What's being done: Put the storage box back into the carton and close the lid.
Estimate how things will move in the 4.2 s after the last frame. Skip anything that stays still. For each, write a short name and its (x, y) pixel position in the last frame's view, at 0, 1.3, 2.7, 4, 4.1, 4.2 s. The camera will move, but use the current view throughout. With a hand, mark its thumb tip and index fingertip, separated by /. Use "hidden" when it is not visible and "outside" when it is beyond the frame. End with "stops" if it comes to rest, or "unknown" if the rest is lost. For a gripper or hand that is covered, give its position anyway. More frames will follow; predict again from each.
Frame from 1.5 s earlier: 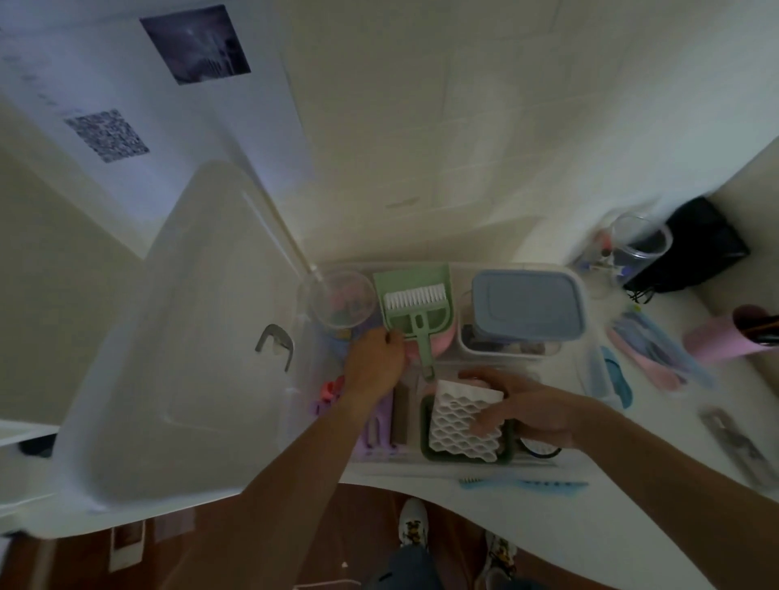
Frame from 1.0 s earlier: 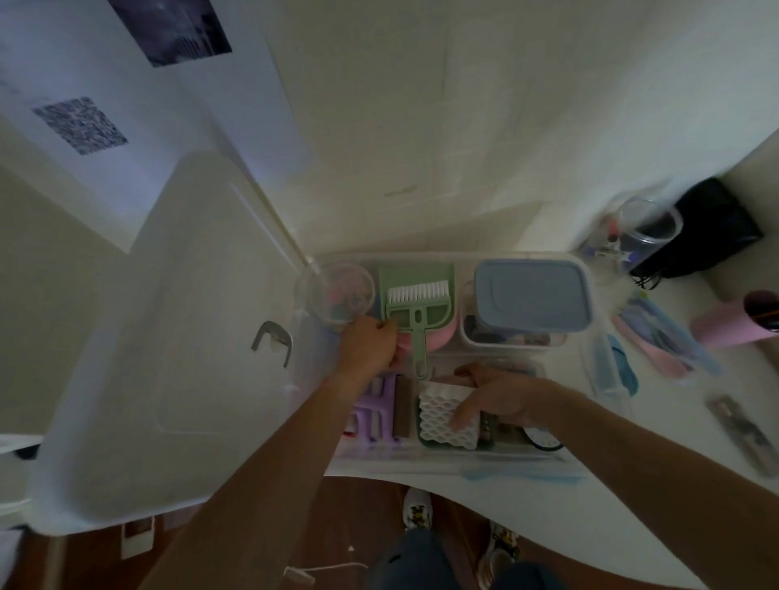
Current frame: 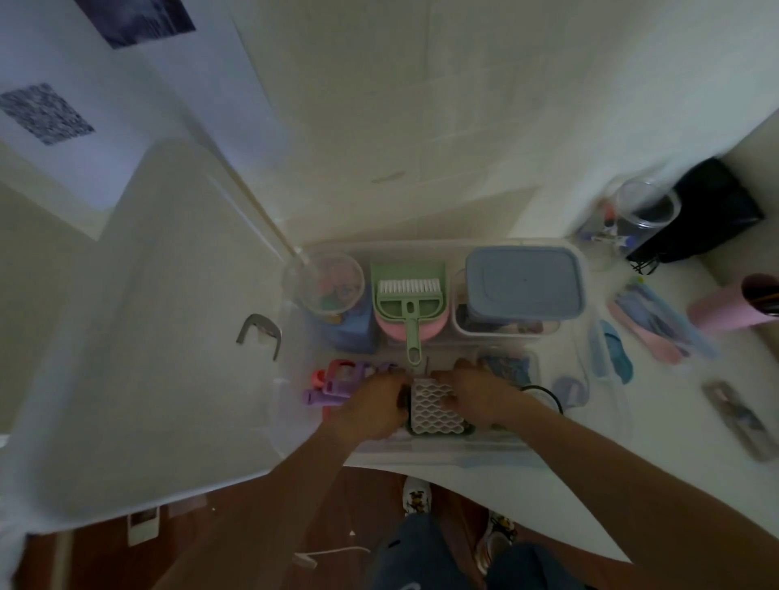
white lattice plastic tray: (436, 408) (437, 362) stops
teal plastic holder: (615, 352) (615, 352) (606, 354) (713, 417) (752, 411) (753, 393)
steel scrubber with pink handle: (568, 392) (568, 392) (568, 392) (680, 414) (708, 406) (706, 388)
left hand: (404, 402)/(402, 401) (420, 400)/(418, 389) (618, 382)/(618, 360) (695, 439)/(698, 443) (723, 428)/(732, 443) (727, 403)/(717, 422)
right hand: (445, 400)/(434, 380) (460, 365)/(450, 355) (628, 366)/(635, 356) (732, 422)/(714, 410) (767, 415)/(769, 404) (778, 400)/(757, 376)

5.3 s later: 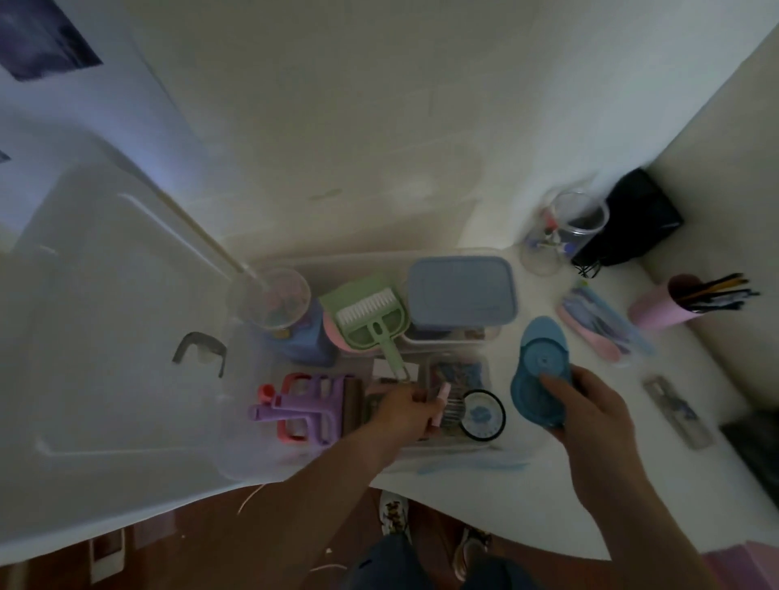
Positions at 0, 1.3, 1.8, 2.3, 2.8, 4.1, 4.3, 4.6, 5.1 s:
teal plastic holder: (542, 371) (524, 385) (500, 388) (402, 407) (391, 423) (385, 420) stops
steel scrubber with pink handle: (448, 406) (462, 372) (443, 373) (460, 369) stops
long light blue brush: (469, 466) (469, 466) (469, 466) (469, 466) (469, 466) (487, 503) (431, 473) (349, 416) (349, 439)
left hand: (447, 391)/(437, 414) (470, 357)/(455, 374) (448, 394)/(435, 390) (358, 412)/(364, 418) (357, 416)/(356, 418) (462, 527)/(465, 496) (387, 501)/(385, 461) (296, 428)/(301, 399) (298, 430)/(310, 425)
right hand: (544, 373)/(542, 364) (536, 379)/(539, 368) (514, 388)/(512, 367) (417, 400)/(414, 390) (414, 400)/(408, 391) (536, 536)/(529, 527) (502, 522)/(490, 503) (388, 434)/(379, 422) (386, 430)/(365, 431)

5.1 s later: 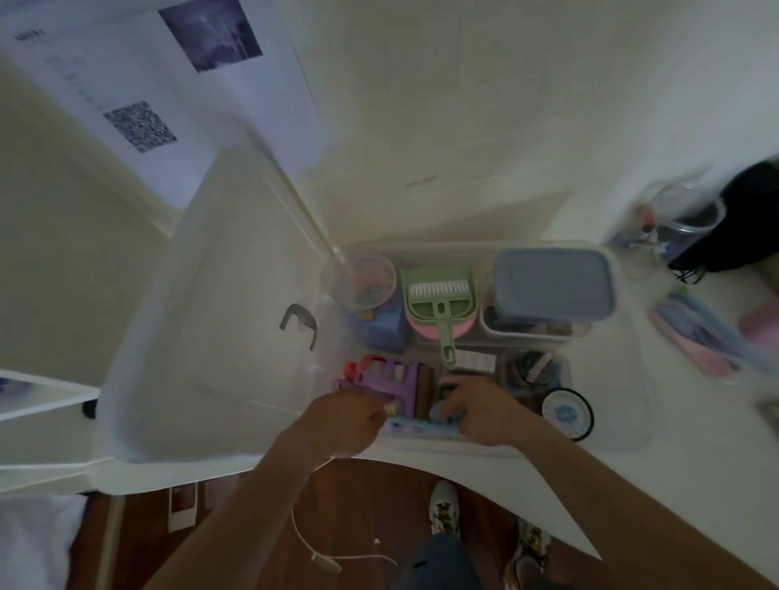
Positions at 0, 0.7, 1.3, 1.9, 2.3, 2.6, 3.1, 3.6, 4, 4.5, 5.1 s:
small clear flat case: (771, 415) (771, 415) outside (721, 326) outside (759, 287) (563, 418) (458, 374) (420, 358) (477, 357) (534, 350)
zip bag of plastic spoons: (706, 336) (706, 336) (706, 336) (685, 312) (670, 312) (648, 311) (548, 447) (448, 409) (437, 403) (439, 399) (446, 391)
left hand: (382, 405)/(390, 403) outside (748, 414)/(706, 388) (714, 336)/(693, 348) unknown
right hand: (465, 417)/(442, 416) outside outside (709, 348)/(725, 336) outside (724, 324)/(719, 289) (563, 415)/(544, 409) (461, 374)/(456, 366) (432, 371)/(435, 356) (498, 356)/(495, 355) (566, 353)/(556, 345)

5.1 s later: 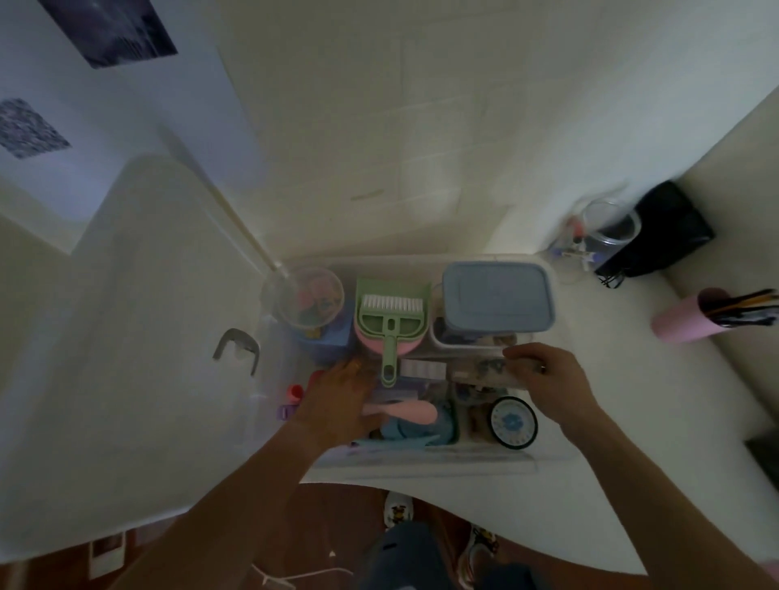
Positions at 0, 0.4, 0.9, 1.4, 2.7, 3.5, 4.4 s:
small clear flat case: (484, 372) (450, 369) (433, 371) (444, 378) (456, 415) stops
container with blue-grey lid: (497, 297) (497, 297) (497, 297) (497, 297) (494, 297) (488, 381) (514, 392)
green mini dustpan with brush: (392, 313) (392, 313) (392, 313) (392, 313) (398, 311) (400, 316) (369, 381)
left hand: (384, 417)/(378, 377) (377, 418)/(375, 370) (409, 395)/(393, 382) (392, 400)/(376, 376) (393, 339)/(395, 347) (398, 366)/(388, 360) (302, 389)/(309, 390)
right hand: (512, 365)/(502, 357) (453, 367)/(462, 365) (454, 362)/(465, 367) (477, 381)/(479, 369) (507, 340)/(504, 314) (508, 418)/(511, 420) (526, 428)/(533, 426)

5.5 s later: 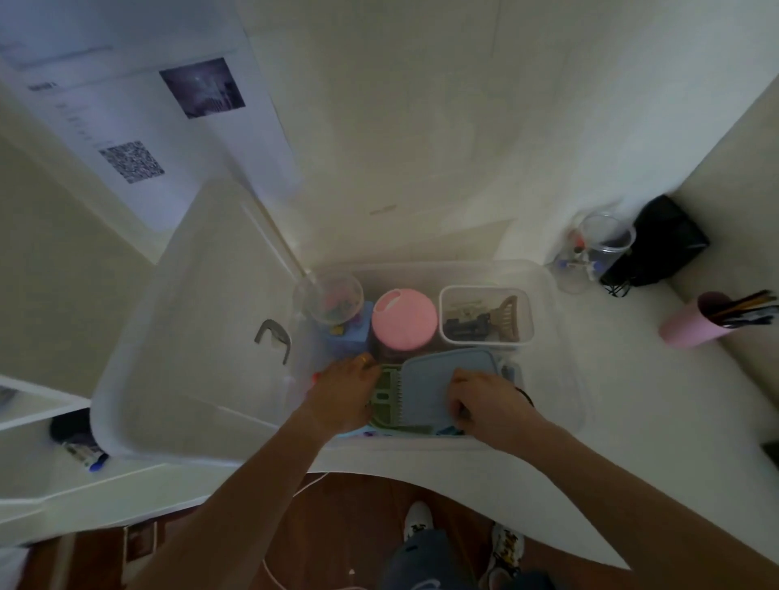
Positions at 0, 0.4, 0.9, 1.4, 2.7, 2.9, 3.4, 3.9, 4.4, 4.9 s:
container with blue-grey lid: (448, 388) (448, 398) (458, 398) (455, 394) (458, 402) stops
clear round plastic tub: (332, 299) (332, 299) (332, 299) (332, 299) (347, 332) (370, 383) (373, 395) (373, 396) (374, 408) (374, 408)
translucent storage box lid with grey handle: (209, 338) (209, 338) (209, 338) (209, 338) (209, 338) (209, 338) (209, 338) (209, 338) (196, 346) (226, 344)
left hand: (385, 400)/(385, 374) (428, 413)/(414, 348) (433, 403)/(422, 366) (409, 368)/(394, 353) (343, 348)/(320, 338) (348, 385)/(345, 398) (342, 375)/(336, 393) (359, 380)/(356, 356) (232, 424)/(230, 426) (173, 383)/(184, 350)
right hand: (457, 413)/(456, 413) (500, 398)/(492, 372) (511, 424)/(513, 399) (498, 375)/(495, 361) (362, 334)/(372, 327) (390, 373)/(396, 376) (397, 382)/(402, 382) (391, 389)/(383, 364) (148, 252)/(219, 278) (217, 231)/(244, 242)

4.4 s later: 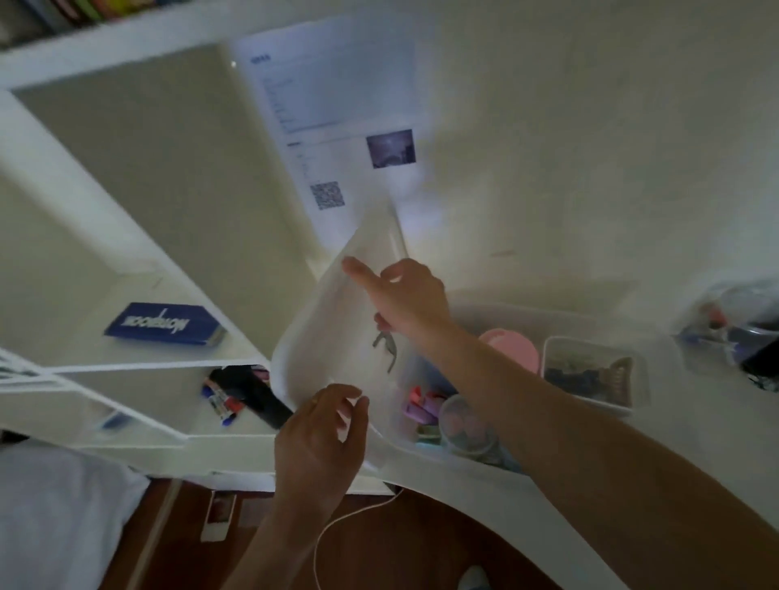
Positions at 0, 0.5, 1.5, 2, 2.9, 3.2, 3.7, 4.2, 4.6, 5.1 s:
translucent storage box lid with grey handle: (347, 335) (375, 335) (581, 328) (545, 384) (531, 404) (532, 403) (530, 405) (531, 409) (530, 403) (533, 401)
left hand: (363, 400)/(362, 402) (338, 354)/(343, 334) (396, 310)/(392, 304) (404, 350)/(397, 350) (408, 358)/(402, 367) (411, 352)/(403, 365) (415, 329)/(397, 330) (500, 355)/(493, 312) (406, 347)/(397, 333) (406, 372)/(404, 384)
right hand: (345, 258)/(374, 286) (406, 249)/(415, 259) outside (718, 408)/(729, 393) (688, 418)/(705, 405) (687, 415)/(704, 401) (684, 395)/(708, 381) (595, 352)/(618, 317) (697, 391)/(721, 382) (691, 440)/(686, 454)

